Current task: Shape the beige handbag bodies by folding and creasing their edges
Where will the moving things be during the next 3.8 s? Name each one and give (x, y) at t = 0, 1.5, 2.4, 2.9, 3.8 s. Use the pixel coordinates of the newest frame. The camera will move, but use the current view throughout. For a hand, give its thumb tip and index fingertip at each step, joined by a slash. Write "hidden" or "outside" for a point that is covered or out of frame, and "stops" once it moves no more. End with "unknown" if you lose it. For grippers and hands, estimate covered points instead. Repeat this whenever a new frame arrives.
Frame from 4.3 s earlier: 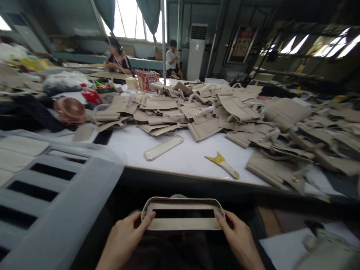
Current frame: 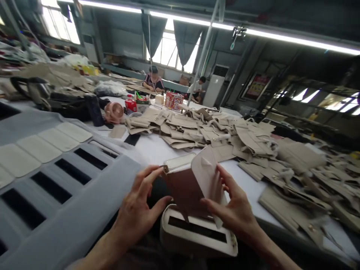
beige handbag shell with slot: (198, 234) (188, 233) (187, 233) (193, 237) (190, 236)
beige handbag insert with white oval base: (191, 184) (194, 202) (187, 231) (196, 226) (194, 226)
left hand: (165, 195)/(162, 173) (162, 215)/(164, 212) (161, 216)/(165, 211) (163, 219)/(166, 210) (165, 228)/(166, 209)
right hand: (204, 197)/(215, 166) (207, 207)/(215, 186) (202, 247)/(187, 223) (200, 238)/(188, 221) (192, 228)/(188, 222)

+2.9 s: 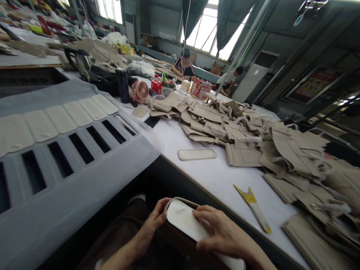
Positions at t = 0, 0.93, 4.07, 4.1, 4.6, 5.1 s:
beige handbag shell with slot: (194, 244) (191, 241) (205, 234) (205, 234) stops
beige handbag insert with white oval base: (200, 231) (198, 230) (204, 235) stops
left hand: (166, 210)/(170, 201) (165, 220)/(170, 200) (165, 203)/(171, 197) (165, 202)/(171, 198) (169, 202)/(173, 200) (170, 202)/(174, 200)
right hand: (202, 247)/(192, 223) (195, 232)/(192, 223) (179, 222)/(175, 208) (179, 222)/(175, 208) (182, 223)/(175, 207) (182, 225)/(176, 206)

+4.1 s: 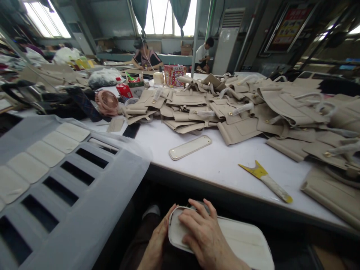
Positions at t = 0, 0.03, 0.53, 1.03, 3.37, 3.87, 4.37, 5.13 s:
beige handbag shell with slot: (219, 241) (220, 242) (222, 243) (221, 243) (216, 230) (213, 229) (209, 223) (212, 236)
beige handbag insert with white oval base: (220, 238) (221, 239) (222, 240) (222, 240) (218, 237) (216, 237) (209, 230) (218, 238)
left hand: (167, 217)/(175, 206) (167, 217)/(175, 206) (170, 216)/(177, 210) (173, 215)/(179, 207) outside outside/(280, 266) outside/(270, 263) (220, 226)/(226, 216)
right hand: (187, 237)/(177, 223) (187, 236)/(177, 223) (191, 236)/(177, 221) (192, 238)/(177, 221) (285, 242)/(255, 237) (286, 251)/(261, 244) (268, 241)/(250, 246) (253, 232)/(246, 229)

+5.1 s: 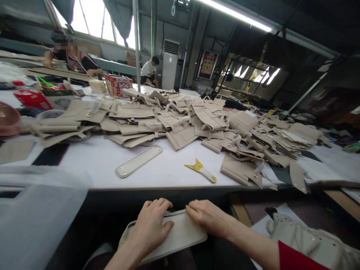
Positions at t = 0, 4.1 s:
beige handbag shell with slot: (163, 236) (162, 247)
beige handbag insert with white oval base: (168, 235) (161, 242)
right hand: (193, 214)/(189, 214) (150, 225)/(143, 218)

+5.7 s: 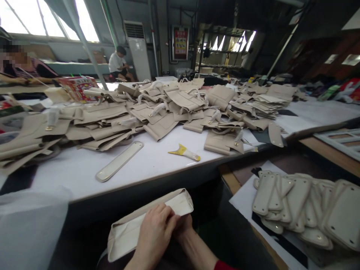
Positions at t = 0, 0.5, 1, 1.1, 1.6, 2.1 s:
left hand: (175, 214)/(173, 223) (176, 214)/(173, 221) (177, 214)/(174, 222) (177, 214)/(174, 223) (173, 216)/(174, 222) (162, 227)/(163, 234)

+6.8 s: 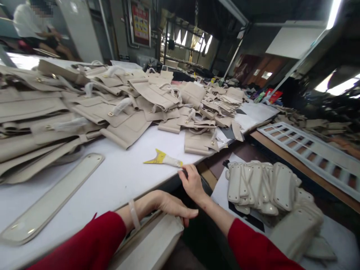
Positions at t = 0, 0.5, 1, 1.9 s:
beige handbag shell with slot: (143, 237) (137, 244) stops
beige handbag insert with white oval base: (153, 245) (149, 254) (153, 253) (152, 252)
yellow forked creasing tool: (165, 159) (185, 167) (198, 250) (188, 254)
left hand: (199, 213)/(186, 233) (175, 244)/(188, 228) (180, 238)/(191, 219) (181, 237)/(191, 210)
right hand: (179, 172)/(179, 173) (188, 173)/(183, 170) (194, 242)/(196, 251) (181, 237)/(184, 254)

